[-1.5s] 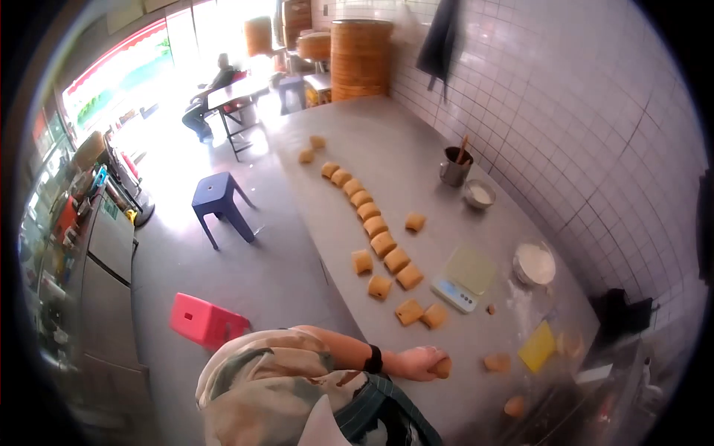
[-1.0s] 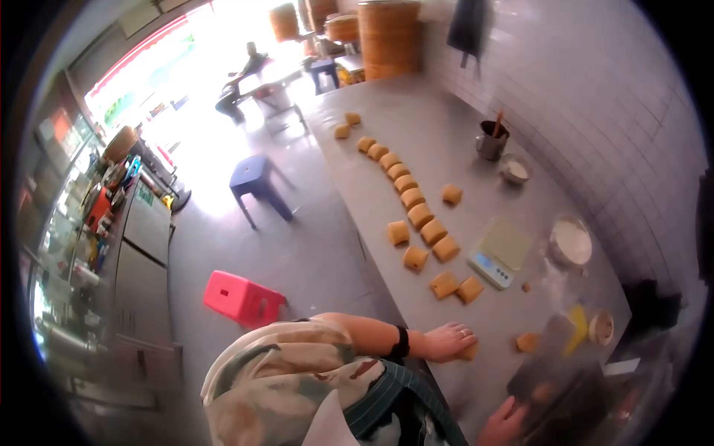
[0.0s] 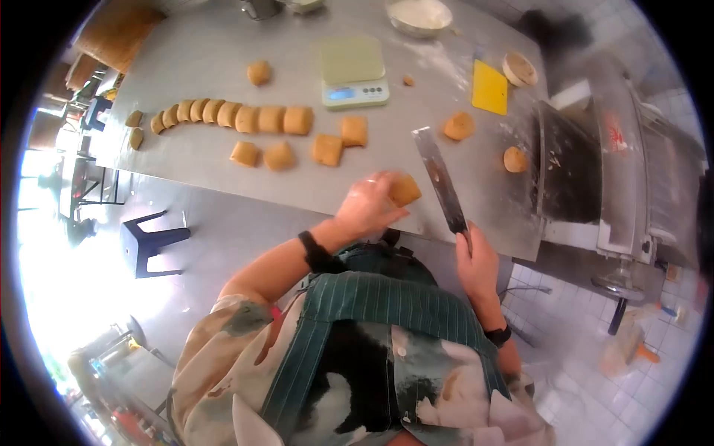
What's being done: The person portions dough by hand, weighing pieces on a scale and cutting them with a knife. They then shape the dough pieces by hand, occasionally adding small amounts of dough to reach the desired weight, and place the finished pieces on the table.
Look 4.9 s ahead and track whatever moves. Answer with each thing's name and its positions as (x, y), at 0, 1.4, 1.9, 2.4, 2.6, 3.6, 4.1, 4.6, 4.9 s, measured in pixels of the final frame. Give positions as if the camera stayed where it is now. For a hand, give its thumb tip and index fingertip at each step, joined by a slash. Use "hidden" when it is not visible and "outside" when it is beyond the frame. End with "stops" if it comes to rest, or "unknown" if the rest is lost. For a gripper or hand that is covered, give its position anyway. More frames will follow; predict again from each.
steel cleaver with black handle: (442, 187) (442, 171) (441, 173) (440, 174) (440, 172) (426, 188) (406, 157) (405, 145) (448, 173)
tan dough piece: (403, 190) (343, 51) (339, 51) (343, 52) (359, 53) (409, 166) (407, 164) (405, 168) (405, 171)
left hand: (402, 208)/(397, 170) (343, 55)/(346, 39) (333, 31)/(321, 25) (356, 35)/(334, 32) (365, 59)/(356, 46) (408, 175)/(415, 161) (404, 174)/(410, 162) (403, 180)/(409, 163) (404, 179)/(412, 154)
right hand: (461, 234)/(466, 219) (457, 210)/(459, 197) (454, 210)/(456, 199) (453, 211)/(456, 200) (455, 210)/(457, 201) (448, 228)/(449, 209) (438, 206)/(437, 184) (435, 181)/(434, 174) (462, 212)/(462, 204)

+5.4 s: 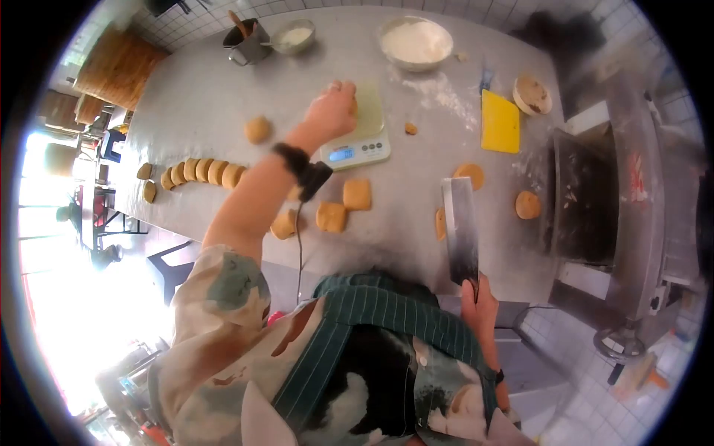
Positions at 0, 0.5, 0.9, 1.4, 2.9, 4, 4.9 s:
steel cleaver with black handle: (462, 234) (540, 222) (560, 193) stops
tan dough piece: (348, 107) (354, 116) (342, 109) (342, 109) (318, 193) (336, 232) (350, 247)
small dough scrap: (411, 128) (411, 128) (411, 128) (411, 128) (326, 190) hidden hidden
left hand: (346, 110)/(353, 89) (360, 124)/(368, 97) (277, 165)/(271, 145) (269, 185)/(263, 169) (289, 169)/(322, 161) (341, 240)/(346, 191) (356, 258)/(362, 219)
right hand: (468, 280)/(472, 267) (530, 272)/(541, 257) (561, 241)/(572, 226) (562, 212)/(573, 202) (329, 195)/(321, 172) (349, 241)/(342, 230) (374, 210)/(367, 204)

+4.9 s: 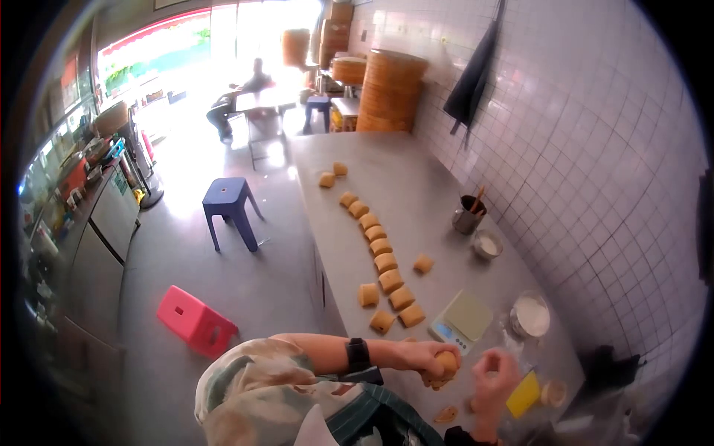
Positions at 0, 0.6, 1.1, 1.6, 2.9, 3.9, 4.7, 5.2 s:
tan dough piece: (443, 366) (450, 352) (490, 316) (487, 320) (482, 314) (451, 370) (432, 379) (475, 311)
left hand: (443, 372)/(458, 361) (469, 337)/(468, 339) (489, 324)/(500, 312) (483, 338)/(483, 332) (421, 358)/(420, 361) (461, 368)/(467, 364) (443, 381)/(443, 385) (476, 319)/(481, 310)
right hand: (479, 360)/(484, 354) (473, 367)/(474, 351) (471, 395)/(471, 389) (474, 363)/(477, 358) (479, 316)/(485, 306) (475, 369)/(483, 356) (451, 383)/(454, 377) (485, 394)/(490, 391)

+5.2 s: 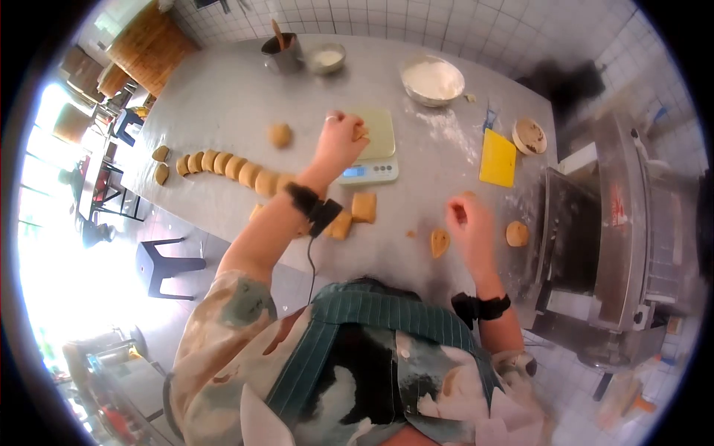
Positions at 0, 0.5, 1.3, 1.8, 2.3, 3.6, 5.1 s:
tan dough piece: (358, 133) (359, 131) (359, 131) (355, 125) (503, 189) (498, 202) (498, 202)
tan dough piece: (364, 206) (364, 206) (364, 206) (364, 206) (364, 206) (371, 137) (363, 129)
flat oval dough slice: (440, 242) (440, 242) (440, 242) (440, 242) (440, 242) hidden (385, 221)
left hand: (367, 140)/(364, 126) (340, 134)/(342, 121) (347, 201)/(358, 205) (328, 199)/(334, 204) (320, 218)/(330, 213) (302, 210)/(305, 211) (295, 166)/(301, 164)
right hand: (450, 208)/(451, 201) (447, 202)/(449, 196) (356, 201)/(358, 197) (353, 136)/(355, 121) (495, 190)/(508, 179) (360, 141)/(373, 115) (389, 214)/(390, 202)

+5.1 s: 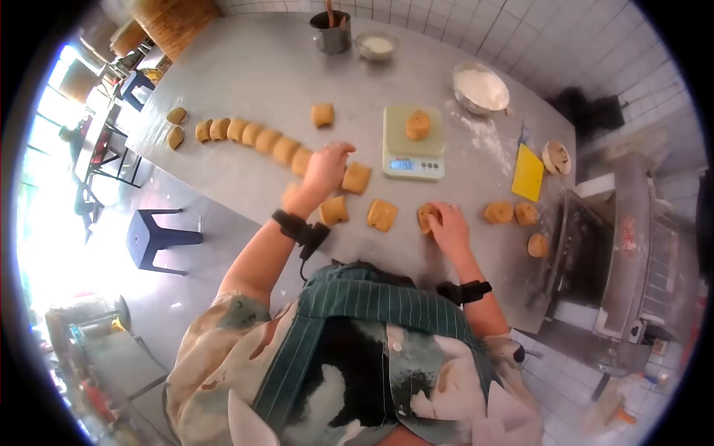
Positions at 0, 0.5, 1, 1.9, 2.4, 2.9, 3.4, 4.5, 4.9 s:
steel cleaver with black handle: (561, 245) (561, 245) (561, 245) (535, 253) (463, 255) (467, 257) (487, 245) (495, 265) (485, 261)
tan dough piece: (417, 125) (417, 125) (420, 122) (452, 251) (450, 249) (454, 251) (425, 142) (413, 125) (413, 125)
thin dough sliver: hidden hidden hidden hidden hidden hidden (471, 227) (441, 213) (431, 208)
left hand: (346, 149)/(352, 148) (355, 143)/(352, 142) (420, 134)/(406, 113) (454, 261)/(454, 233) (450, 248)/(451, 231) (451, 262)/(461, 240) (430, 148)/(434, 131) (450, 236)/(453, 233) (427, 214)/(438, 206)
right hand: (432, 212)/(433, 201) (430, 142)/(434, 124) (559, 236)/(573, 229) (530, 297)/(536, 290) (487, 301)/(488, 289) (486, 291)/(487, 282) (485, 287)/(488, 281) (481, 308)/(484, 302) (483, 307)/(488, 297)

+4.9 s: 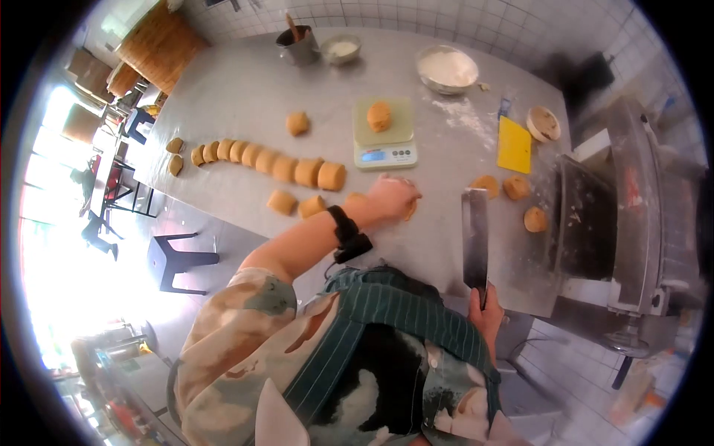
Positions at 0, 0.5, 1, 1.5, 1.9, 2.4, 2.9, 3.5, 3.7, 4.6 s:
steel cleaver with black handle: (475, 242) (479, 259) (534, 284) (494, 249) (458, 234) (430, 243) (432, 243) (455, 240) (446, 232) (444, 242)
tan dough piece: (379, 116) (379, 116) (515, 222) stops
tan dough piece: (355, 201) (355, 201) (355, 201) (355, 201) (355, 201) (363, 171) (371, 113) (370, 113) (370, 113) (379, 113)
flat oval dough slice: (408, 211) (408, 211) (408, 211) (408, 211) (408, 211) (408, 211) (408, 211) (397, 212) (394, 212) (358, 204)
left hand: (403, 200)/(414, 191) (389, 121)/(390, 104) (508, 232)/(521, 220) (360, 175)/(372, 154) (337, 189)/(349, 161) (361, 181)/(371, 158) (372, 127)/(376, 105) (394, 219)/(399, 210) (392, 208)/(392, 200) (385, 125)/(371, 101)
right hand: (476, 290)/(481, 279) (486, 306)/(492, 295) (500, 324)/(507, 320) (486, 298)/(493, 290) (449, 287)/(461, 275) (415, 292)/(427, 283) (413, 289)/(426, 282) (437, 288)/(445, 281) (438, 281)/(446, 274) (445, 287)/(453, 277)

